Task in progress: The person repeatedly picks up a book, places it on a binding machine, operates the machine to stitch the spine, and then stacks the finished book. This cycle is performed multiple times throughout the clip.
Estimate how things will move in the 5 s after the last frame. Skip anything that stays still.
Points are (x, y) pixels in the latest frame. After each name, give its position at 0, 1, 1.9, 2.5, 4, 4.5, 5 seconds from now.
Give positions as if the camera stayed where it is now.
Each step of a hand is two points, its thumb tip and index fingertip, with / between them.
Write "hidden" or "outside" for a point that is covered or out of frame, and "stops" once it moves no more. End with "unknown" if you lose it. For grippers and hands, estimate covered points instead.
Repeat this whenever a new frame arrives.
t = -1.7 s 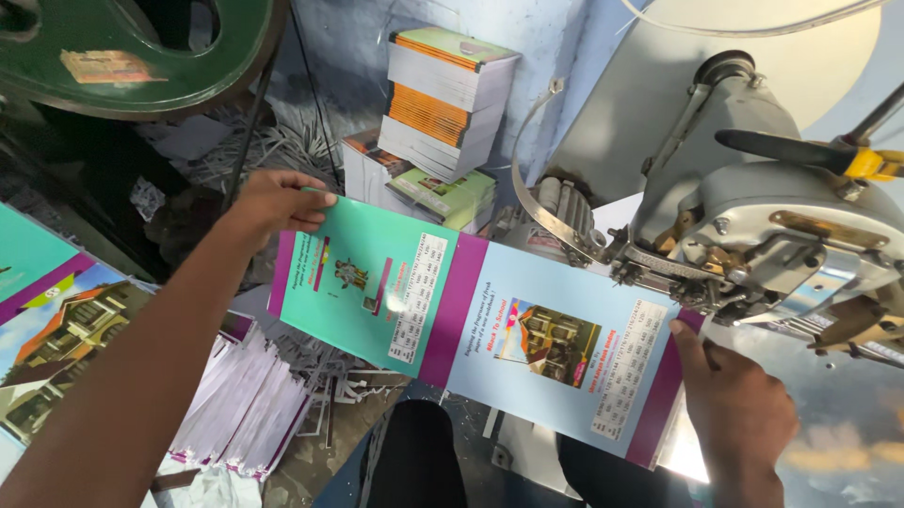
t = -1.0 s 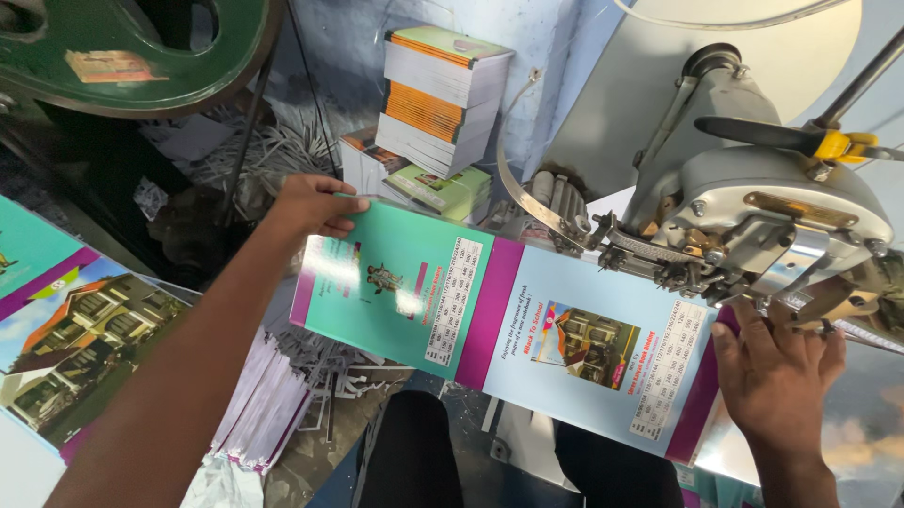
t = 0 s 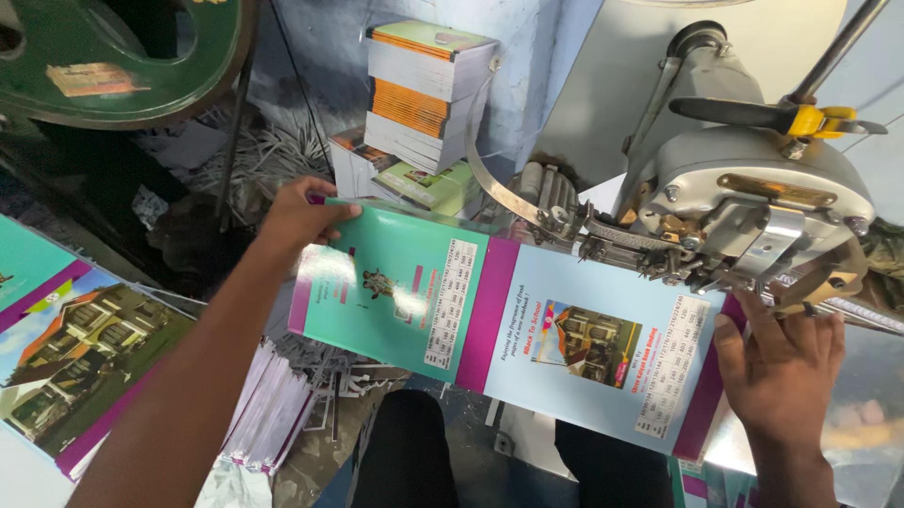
green and blue notebook with purple bands: (489, 315) (555, 335) (596, 345) (617, 350) (705, 373) (711, 375) (762, 387)
left hand: (353, 212)/(335, 197) (416, 238)/(388, 213) (449, 247)/(422, 219) (467, 251)/(440, 222) (528, 303)/(514, 265) (533, 305)/(518, 268) (575, 322)/(569, 279)
right hand: (719, 330)/(743, 308) (809, 345)/(831, 318) (712, 317)/(732, 283) (714, 319)/(739, 285) (733, 322)/(765, 322) (733, 320)/(771, 316) (697, 321)/(716, 282)

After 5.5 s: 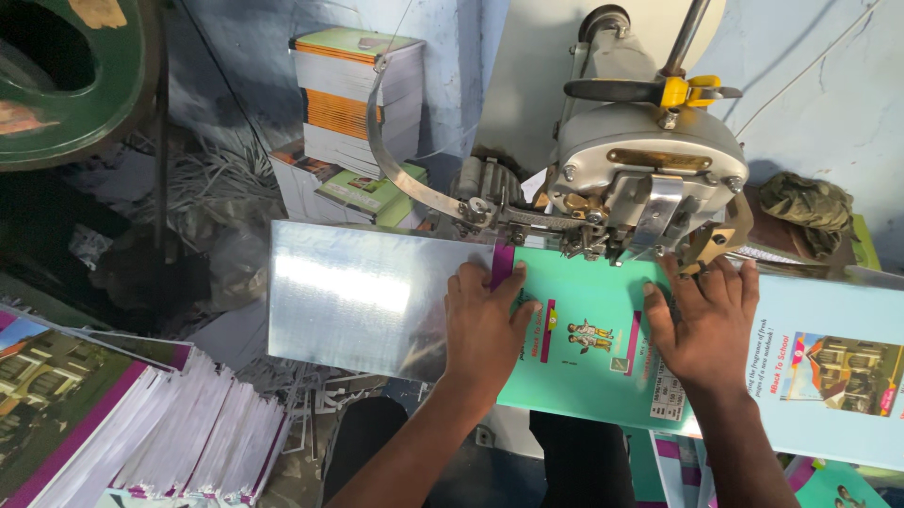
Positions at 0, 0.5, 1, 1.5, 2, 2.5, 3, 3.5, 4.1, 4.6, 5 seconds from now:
green and blue notebook with purple bands: (715, 350) (757, 354) (803, 364) (809, 364) (817, 376) (858, 385) outside outside outside outside outside
left hand: (536, 309)/(523, 267) (558, 317)/(547, 270) (576, 328)/(569, 278) (579, 330)/(573, 281) (580, 336)/(577, 287) (591, 345)/(597, 289) (640, 376)/(646, 316) (718, 413)/(724, 348) (712, 415)/(724, 360) (714, 418)/(728, 362) (706, 420)/(715, 365)
right hand: (647, 295)/(666, 256) (633, 298)/(662, 253) (639, 307)/(659, 256) (649, 306)/(669, 258) (678, 324)/(704, 271) (800, 354)/(793, 272) outside outside outside outside outside

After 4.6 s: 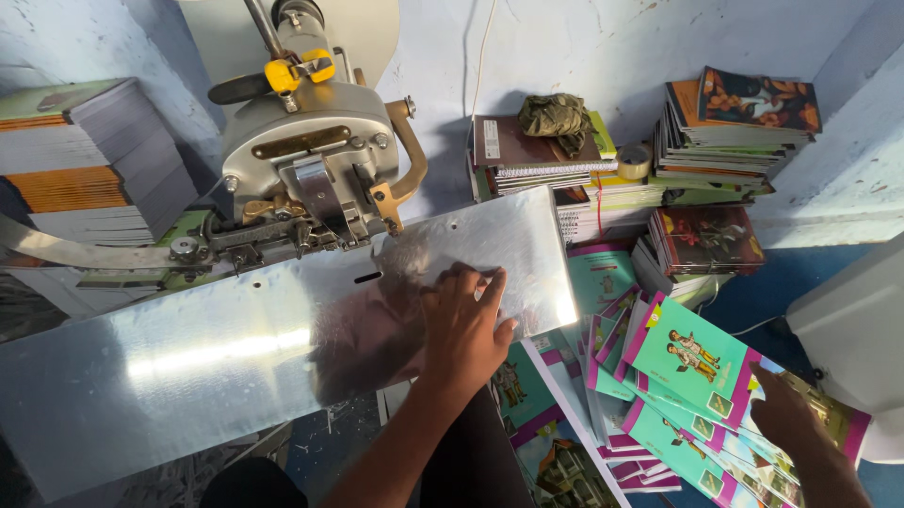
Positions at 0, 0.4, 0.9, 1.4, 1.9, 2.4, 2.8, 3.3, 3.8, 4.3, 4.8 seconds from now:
green and blue notebook with purple bands: (743, 391) (721, 395) (721, 395) (721, 395) (721, 395) hidden hidden hidden hidden hidden hidden
left hand: (512, 323)/(501, 272) (507, 327)/(495, 280) (426, 323)/(427, 312) (301, 347)/(287, 323) (192, 389)/(147, 350) outside outside outside outside outside outside
right hand: (751, 396)/(750, 356) (706, 360)/(721, 322) (553, 302)/(556, 260) (352, 323)/(330, 287) (191, 347)/(150, 316) (81, 379)/(35, 323) (89, 372)/(51, 324) (80, 376)/(44, 330) stops

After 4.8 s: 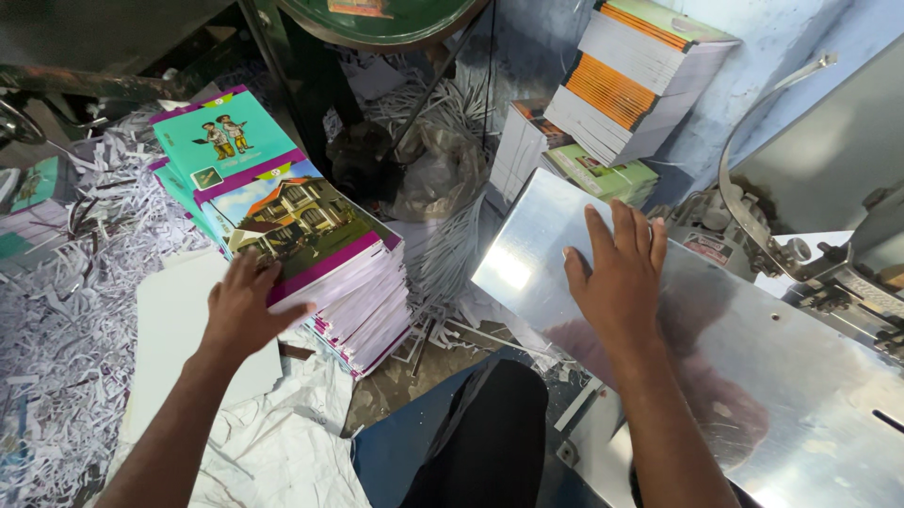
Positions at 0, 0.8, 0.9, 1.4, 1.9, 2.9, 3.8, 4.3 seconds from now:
green and blue notebook with purple bands: (250, 176) (267, 191) (274, 197) (298, 220) (296, 225) (287, 260) (279, 254) (347, 270)
left hand: (306, 311)/(274, 266) (321, 327)/(316, 292) (334, 332)/(330, 299) (394, 356)/(381, 319) (383, 282)/(378, 269) (403, 245)/(402, 227) (388, 216)/(386, 196) (382, 197)/(373, 197)
right hand: (568, 253)/(590, 210) (526, 278)/(544, 246) (465, 306)/(488, 282) (407, 322)/(403, 314) (423, 322)/(421, 303) (442, 310)/(443, 292) (420, 319)/(411, 329) (527, 372)/(511, 372)

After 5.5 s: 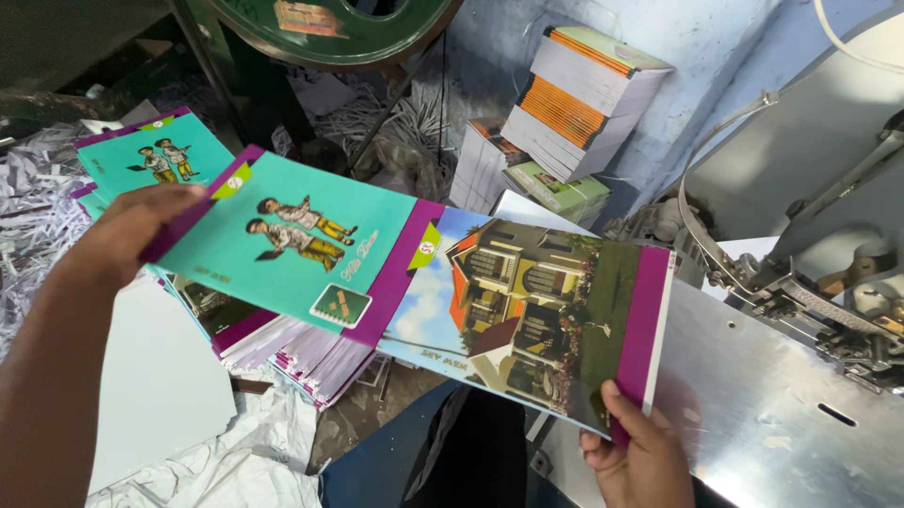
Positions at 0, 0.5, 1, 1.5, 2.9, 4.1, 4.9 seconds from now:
green and blue notebook with purple bands: (395, 274) (406, 261) (383, 253) (378, 282) (452, 229) (578, 314) (598, 327)
left hand: (192, 192)/(199, 196) (178, 200)/(169, 181) (201, 169)/(187, 149) (201, 164)/(188, 146) (333, 103)/(331, 82) (458, 180)/(461, 163) (473, 188)/(475, 171)
right hand: (612, 389)/(599, 383) (646, 380)/(627, 376) (679, 391)/(671, 378) (679, 402)/(648, 368) (672, 315)/(660, 306) (824, 424)/outside (870, 431)/(903, 402)

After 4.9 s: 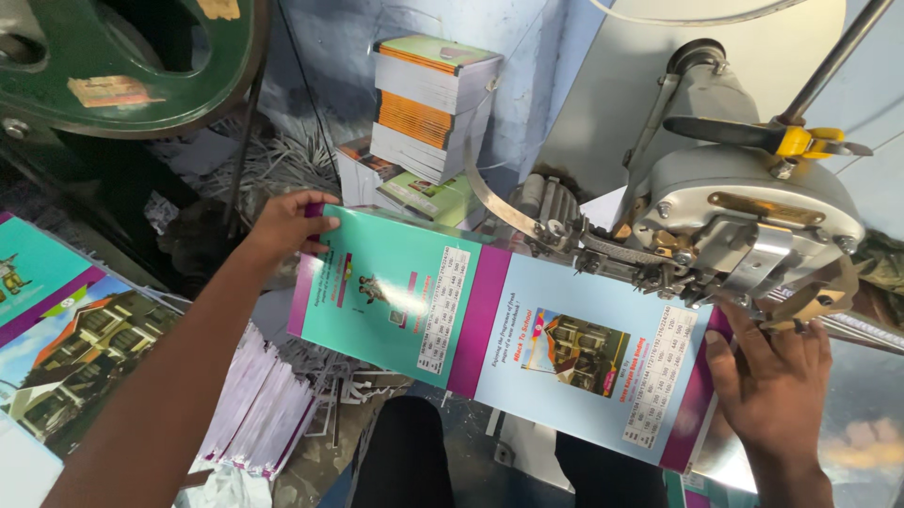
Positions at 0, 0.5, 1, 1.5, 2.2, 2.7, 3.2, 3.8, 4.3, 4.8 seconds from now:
green and blue notebook with purple bands: (479, 322) (484, 322) (529, 334) (549, 339) (575, 346) (601, 354) (610, 357) (660, 374) (698, 379) (708, 382)
left hand: (335, 223)/(335, 206) (338, 225)/(332, 198) (374, 236)/(364, 212) (392, 242)/(380, 212) (414, 248)/(400, 216) (438, 254)/(424, 220) (443, 257)/(424, 220) (477, 291)/(473, 258) (505, 301)/(508, 267) (514, 303)/(515, 270)
right hand: (708, 342)/(726, 309) (715, 345)/(734, 312) (771, 360)/(793, 329) (803, 359)/(819, 330) (842, 370)/(855, 343) (730, 346)/(746, 300) (742, 344)/(753, 299) (684, 328)/(712, 294) (724, 336)/(749, 303) (718, 338)/(755, 306)

